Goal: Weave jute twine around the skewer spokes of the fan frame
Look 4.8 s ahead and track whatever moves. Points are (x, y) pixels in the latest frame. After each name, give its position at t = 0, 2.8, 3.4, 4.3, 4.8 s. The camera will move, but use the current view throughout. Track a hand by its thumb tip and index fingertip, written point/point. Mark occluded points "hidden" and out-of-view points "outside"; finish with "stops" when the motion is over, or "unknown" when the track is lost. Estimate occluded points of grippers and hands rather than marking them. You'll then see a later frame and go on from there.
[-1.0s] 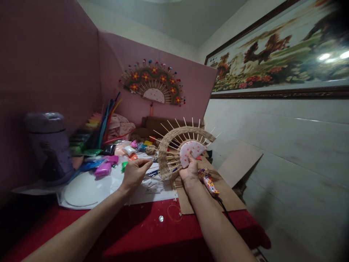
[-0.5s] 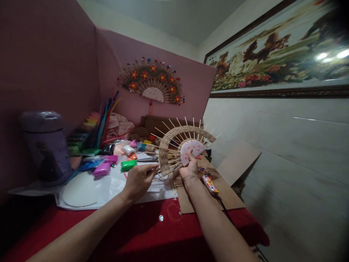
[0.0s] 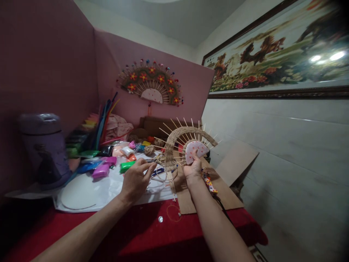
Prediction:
strand of jute twine: (158, 172) (157, 169) (151, 163) (158, 171) (158, 171)
left hand: (156, 165)/(156, 169) (149, 163)/(152, 161) (141, 159)/(141, 158) (156, 167)/(156, 164) (155, 169)/(157, 167)
right hand: (193, 150)/(193, 148) (184, 149)/(186, 151) (188, 150)/(190, 150) (186, 149)/(187, 150) unknown

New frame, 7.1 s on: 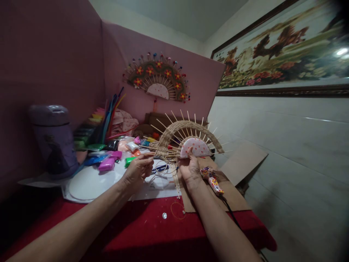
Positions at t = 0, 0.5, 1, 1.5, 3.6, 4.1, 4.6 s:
semicircular skewer fan frame with woven twine: (189, 140) (189, 140) (189, 141) (187, 141) (183, 143) (160, 146) (156, 151)
strand of jute twine: (161, 164) (161, 164) (161, 165) (162, 166) (151, 166) (162, 191) (162, 191)
left hand: (155, 159)/(154, 155) (156, 159)/(156, 158) (158, 159)/(156, 160) (158, 156)/(157, 160) (140, 150)/(142, 158) (123, 147)/(134, 150) (137, 152)/(136, 159)
right hand: (186, 146)/(188, 146) (187, 146)/(189, 145) (188, 145)/(188, 146) (186, 145)/(184, 145) (188, 145)/(187, 146) (168, 144)/(166, 146) (161, 147)/(165, 150)

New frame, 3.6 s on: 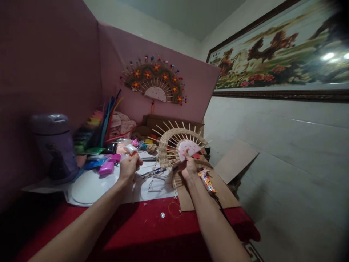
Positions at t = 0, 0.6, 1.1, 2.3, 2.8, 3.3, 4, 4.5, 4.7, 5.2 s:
semicircular skewer fan frame with woven twine: (181, 146) (158, 150) (154, 154) (157, 153) stops
floral patterned hot glue gun: (206, 180) (206, 180) (206, 180) (203, 178) (186, 182) (182, 179) (180, 180) (177, 193) stops
strand of jute twine: (151, 171) (162, 195) stops
left hand: (139, 154)/(142, 162) (123, 151)/(134, 154) (137, 156)/(136, 163) (167, 178)/(166, 180) (169, 179)/(168, 182) (167, 177)/(166, 180) stops
right hand: (185, 149)/(184, 150) (166, 148)/(164, 149) (160, 150)/(163, 153) (201, 187)/(201, 189) (187, 193)/(189, 195) (181, 185)/(185, 191) (179, 188)/(183, 194) (182, 197)/(180, 194) stops

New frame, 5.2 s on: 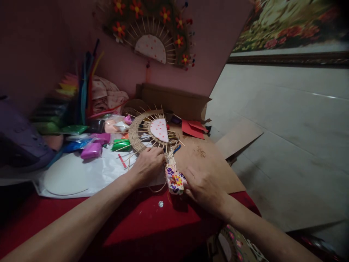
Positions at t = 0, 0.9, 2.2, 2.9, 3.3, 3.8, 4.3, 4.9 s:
floral patterned hot glue gun: (175, 180) (177, 183) (175, 180) (174, 180) (175, 179) (181, 187) (176, 180) (174, 179)
right hand: (184, 185)/(181, 177) (188, 181)/(186, 180) (187, 181)/(185, 180) (187, 181)/(185, 181) (188, 180)/(187, 181) (194, 185)/(188, 184) (189, 181)/(185, 179) (185, 179)/(185, 179)

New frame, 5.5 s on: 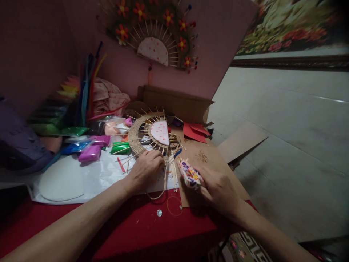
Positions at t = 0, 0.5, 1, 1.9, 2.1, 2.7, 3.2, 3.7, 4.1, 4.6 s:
floral patterned hot glue gun: (190, 174) (196, 159) (203, 169) stops
strand of jute twine: (157, 196) (157, 196) (159, 188) (159, 185) (160, 183) (164, 186) (163, 189) stops
left hand: (163, 162)/(163, 165) (163, 160)/(164, 163) (161, 161)/(163, 163) (151, 156)/(147, 168) (155, 160)/(153, 156) (157, 159)/(158, 161) stops
right hand: (197, 180)/(192, 170) (190, 169)/(187, 173) (164, 173)/(167, 176) (172, 166)/(173, 167) (173, 164)/(173, 165) (166, 171)/(168, 175) (166, 156)/(167, 166) (165, 161)/(169, 168) (166, 162)/(167, 169) (165, 164)/(167, 171)

